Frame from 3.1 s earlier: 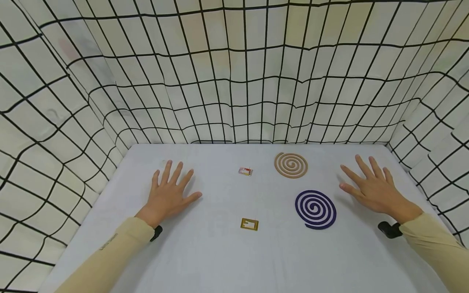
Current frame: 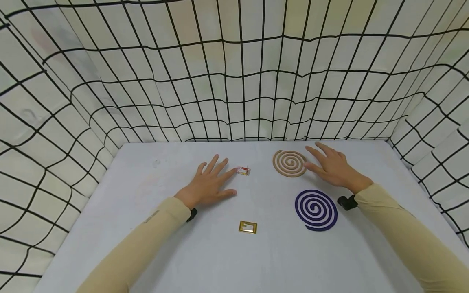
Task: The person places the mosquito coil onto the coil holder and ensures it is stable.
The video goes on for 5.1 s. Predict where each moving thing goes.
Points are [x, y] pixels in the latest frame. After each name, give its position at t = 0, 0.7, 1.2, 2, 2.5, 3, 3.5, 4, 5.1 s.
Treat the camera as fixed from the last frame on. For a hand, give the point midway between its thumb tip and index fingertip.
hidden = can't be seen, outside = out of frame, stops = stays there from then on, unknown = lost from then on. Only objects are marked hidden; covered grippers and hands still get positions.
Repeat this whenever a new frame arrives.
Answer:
right hand: [296, 155] [291, 153] [288, 155] [287, 159] [287, 158] [286, 157] [286, 156] [284, 154] [281, 149]

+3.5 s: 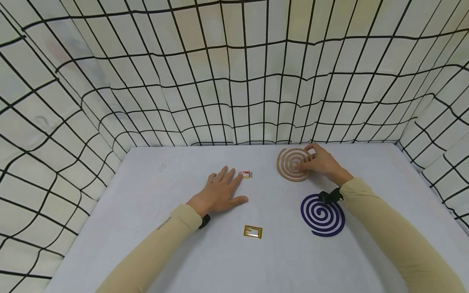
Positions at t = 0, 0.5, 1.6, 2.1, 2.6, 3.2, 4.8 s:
tan mosquito coil: [294, 164] [294, 164] [290, 161] [286, 159] [283, 159] [277, 158] [263, 160]
right hand: [291, 159] [289, 157] [286, 152] [283, 150] [279, 150] [273, 150] [261, 152]

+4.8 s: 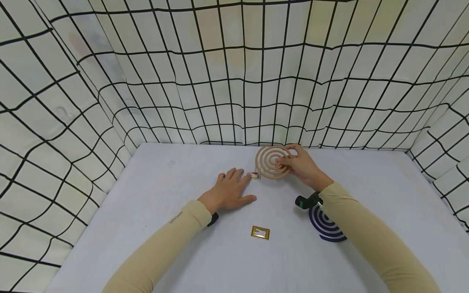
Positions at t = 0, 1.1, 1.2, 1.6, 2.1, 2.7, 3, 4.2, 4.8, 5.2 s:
tan mosquito coil: [273, 162] [266, 164] [266, 164] [263, 166] [260, 167] [257, 169] stops
right hand: [271, 153] [263, 156] [263, 156] [261, 157] [257, 159] [255, 161] stops

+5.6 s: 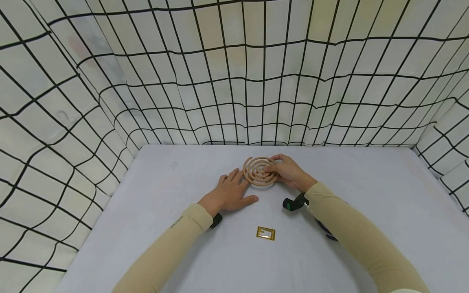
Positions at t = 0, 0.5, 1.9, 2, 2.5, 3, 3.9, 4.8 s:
right hand: [256, 163] [257, 163] [266, 163] [269, 164] [280, 164] [294, 170] [320, 180] [332, 199]

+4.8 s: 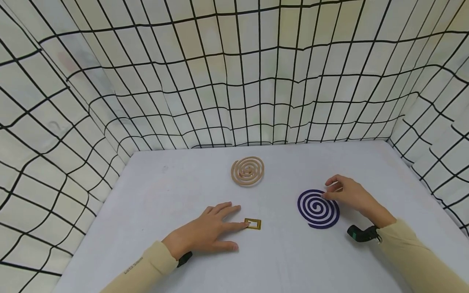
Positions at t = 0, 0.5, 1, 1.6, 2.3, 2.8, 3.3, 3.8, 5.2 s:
purple mosquito coil: [318, 208] [318, 208] [317, 211] [317, 212] [318, 211] [317, 210] [315, 209] [314, 208] [309, 203]
gold rectangular coil holder: [253, 224] [250, 216] stops
right hand: [313, 191] [310, 197] [309, 200] [309, 202] [308, 201] [306, 199] [305, 198] [303, 199] [296, 194]

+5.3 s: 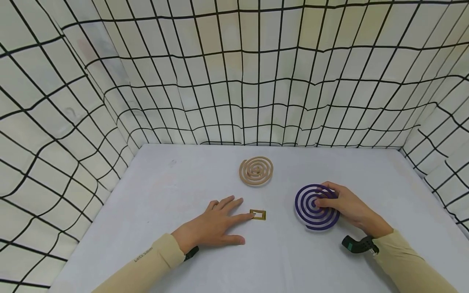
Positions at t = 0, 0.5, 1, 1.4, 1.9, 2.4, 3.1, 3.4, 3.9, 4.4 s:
purple mosquito coil: [317, 207] [311, 205] [305, 203] [301, 203] [296, 202] [291, 201] [282, 202] [279, 205] [273, 208] [270, 210]
right hand: [305, 197] [299, 195] [292, 193] [289, 193] [285, 193] [280, 192] [271, 193] [268, 195] [263, 198] [259, 201]

